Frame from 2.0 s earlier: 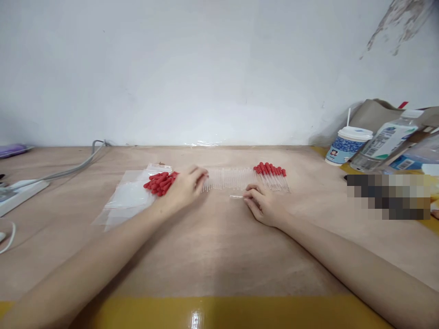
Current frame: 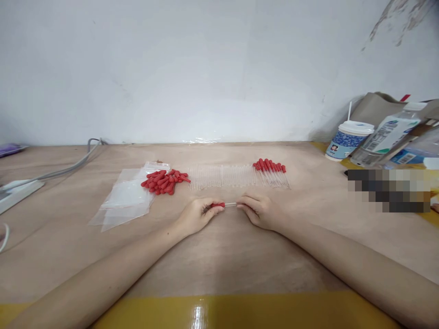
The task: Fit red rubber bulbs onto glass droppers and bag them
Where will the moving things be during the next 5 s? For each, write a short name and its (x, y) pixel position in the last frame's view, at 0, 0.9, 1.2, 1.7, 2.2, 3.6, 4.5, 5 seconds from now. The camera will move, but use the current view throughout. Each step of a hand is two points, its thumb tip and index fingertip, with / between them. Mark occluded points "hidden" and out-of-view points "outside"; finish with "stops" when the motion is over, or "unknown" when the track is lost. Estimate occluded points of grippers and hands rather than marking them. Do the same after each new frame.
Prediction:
clear glass dropper tube: (233, 204) (245, 190) (289, 169) (287, 179) hidden hidden hidden hidden
red rubber bulb: (218, 205) (232, 186) (283, 159) (282, 167) hidden hidden hidden hidden
clear glass dropper tube: hidden hidden hidden hidden hidden (241, 189) (236, 198) (236, 206)
red rubber bulb: hidden hidden hidden hidden hidden (187, 176) (221, 197) (224, 209)
left hand: (222, 208)/(225, 206) (219, 206)/(222, 189) (219, 206)/(223, 202) (219, 206)/(223, 201) (219, 206)/(224, 201) (185, 180)/(190, 183) (222, 201)/(222, 200) (225, 209)/(227, 210)
right hand: (241, 205)/(236, 207) (248, 188)/(248, 193) (285, 167)/(290, 173) (282, 172)/(288, 178) (270, 172)/(274, 175) (248, 192)/(243, 189) (240, 202)/(236, 201) (239, 205)/(236, 208)

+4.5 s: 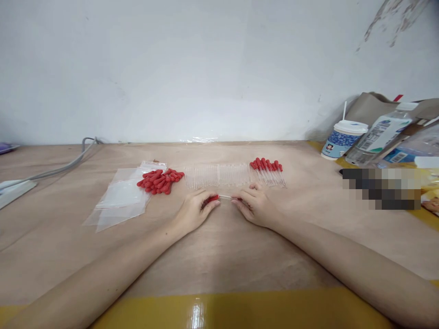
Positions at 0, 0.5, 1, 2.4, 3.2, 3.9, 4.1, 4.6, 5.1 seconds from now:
clear glass dropper tube: (228, 197) (229, 206) (228, 204) (281, 168) (331, 199) stops
red rubber bulb: (213, 197) (217, 208) (213, 204) (276, 156) (347, 197) stops
left hand: (218, 200)/(218, 199) (221, 209)/(224, 209) (218, 206)/(221, 204) (217, 206)/(219, 201) (217, 206)/(219, 203) (211, 197)/(211, 196) (185, 175)/(184, 174) (173, 169)/(175, 174) (217, 203)/(220, 200)
right hand: (236, 201)/(232, 201) (235, 204)/(233, 208) (239, 202)/(236, 205) (278, 164)/(283, 171) (255, 170)/(258, 177) (251, 179)/(250, 180) (253, 193)/(249, 194) (253, 192)/(247, 193) (247, 197)/(242, 196)

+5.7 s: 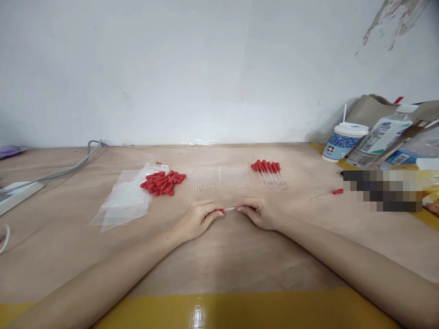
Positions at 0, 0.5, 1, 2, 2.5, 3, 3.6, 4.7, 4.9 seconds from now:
clear glass dropper tube: (322, 196) (322, 196) (322, 196) (322, 196) hidden hidden (271, 174) hidden hidden
red rubber bulb: (338, 192) (338, 192) (338, 192) (338, 192) hidden hidden (265, 164) hidden hidden
clear glass dropper tube: (233, 209) (232, 203) (231, 210) (279, 177) hidden hidden hidden hidden hidden
red rubber bulb: (221, 211) (215, 206) (216, 211) (274, 165) hidden hidden hidden hidden hidden
left hand: (222, 211)/(225, 214) (222, 211)/(223, 205) (223, 215)/(226, 210) (220, 209)/(223, 205) (220, 208)/(224, 206) (220, 209)/(223, 206) (220, 209)/(224, 205) (206, 191)/(203, 194) (188, 179)/(188, 179)
right hand: (239, 207)/(233, 210) (240, 206)/(237, 206) (237, 211)/(234, 214) (275, 170)/(279, 177) unknown

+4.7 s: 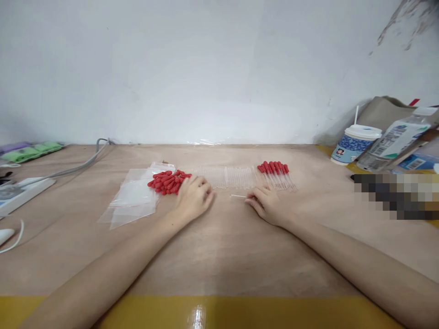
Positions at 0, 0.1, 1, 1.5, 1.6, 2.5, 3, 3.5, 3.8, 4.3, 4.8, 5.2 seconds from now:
clear glass dropper tube: (241, 196) (242, 196) (241, 198) (241, 193) (241, 192) (236, 198) (237, 204) (237, 199) (237, 201) (236, 204) (235, 203) (281, 166)
red rubber bulb: hidden hidden (189, 172) (210, 184) (212, 189) (220, 197) (225, 207) (223, 201) (221, 202) (222, 205) (222, 202) (274, 156)
left hand: (213, 191)/(209, 194) (195, 179)/(195, 178) (188, 172)/(189, 174) (210, 186)/(216, 181) (216, 193)/(218, 190) (225, 200)/(228, 199) (227, 208)/(231, 209) (226, 205)/(229, 199) (227, 205)/(230, 203) (227, 209)/(230, 205) (225, 205)/(229, 200) (222, 203)/(225, 199)
right hand: (250, 197)/(251, 199) (250, 200)/(250, 202) (250, 201)/(250, 202) (250, 199)/(243, 195) (250, 198)/(241, 192) (245, 201)/(242, 202) (244, 203)/(243, 208) (246, 200)/(241, 201) (245, 202)/(241, 204) (241, 204)/(240, 208) (240, 204)/(241, 211) (277, 166)/(282, 174)

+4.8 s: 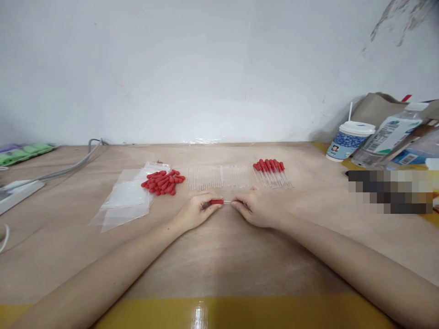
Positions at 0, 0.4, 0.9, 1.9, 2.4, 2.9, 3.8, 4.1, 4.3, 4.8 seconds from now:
clear glass dropper tube: (230, 202) (276, 164) (279, 174) hidden hidden hidden hidden hidden hidden hidden
red rubber bulb: (217, 202) (269, 154) (273, 163) hidden hidden hidden hidden hidden hidden hidden
clear glass dropper tube: hidden hidden hidden hidden (242, 191) (242, 191) (238, 193) (234, 197) (234, 197) (235, 205)
left hand: (220, 204)/(224, 199) (217, 203)/(220, 198) (218, 203)/(220, 201) (215, 199)/(217, 198) (181, 171)/(175, 168) unknown
right hand: (235, 204)/(236, 210) (271, 164)/(277, 172) (274, 170)/(279, 175) (252, 175)/(253, 176) (254, 195)/(244, 192) (253, 195)/(245, 193) (249, 198)/(238, 193) (243, 199)/(237, 197) (242, 200)/(236, 198) (240, 205)/(233, 205)

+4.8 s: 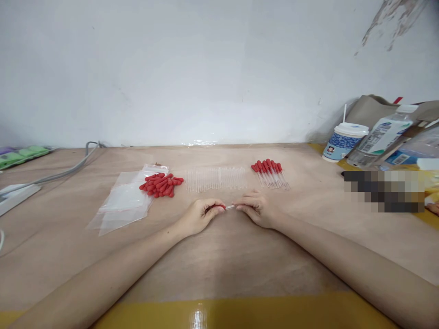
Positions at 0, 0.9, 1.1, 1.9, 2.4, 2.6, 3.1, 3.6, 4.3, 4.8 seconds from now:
clear glass dropper tube: (233, 207) (233, 205) (232, 207) (249, 183) (267, 175) (267, 175) hidden hidden hidden hidden
red rubber bulb: (222, 207) (217, 207) (218, 208) (236, 175) (261, 165) (261, 164) hidden hidden hidden hidden
left hand: (223, 208)/(227, 211) (223, 210)/(225, 209) (223, 212)/(225, 210) (218, 207)/(222, 194) (219, 208)/(224, 205) (219, 208)/(224, 205) (219, 208)/(224, 205) (218, 206)/(221, 205) (183, 177)/(181, 178) (193, 176)/(194, 177)
right hand: (238, 206)/(231, 206) (241, 206)/(237, 208) (239, 208)/(236, 211) (252, 186)/(251, 189) (267, 173)/(271, 180) (265, 172)/(272, 180) (249, 176)/(251, 178) (246, 177)/(247, 178) (249, 196)/(242, 193) (249, 196)/(242, 194)

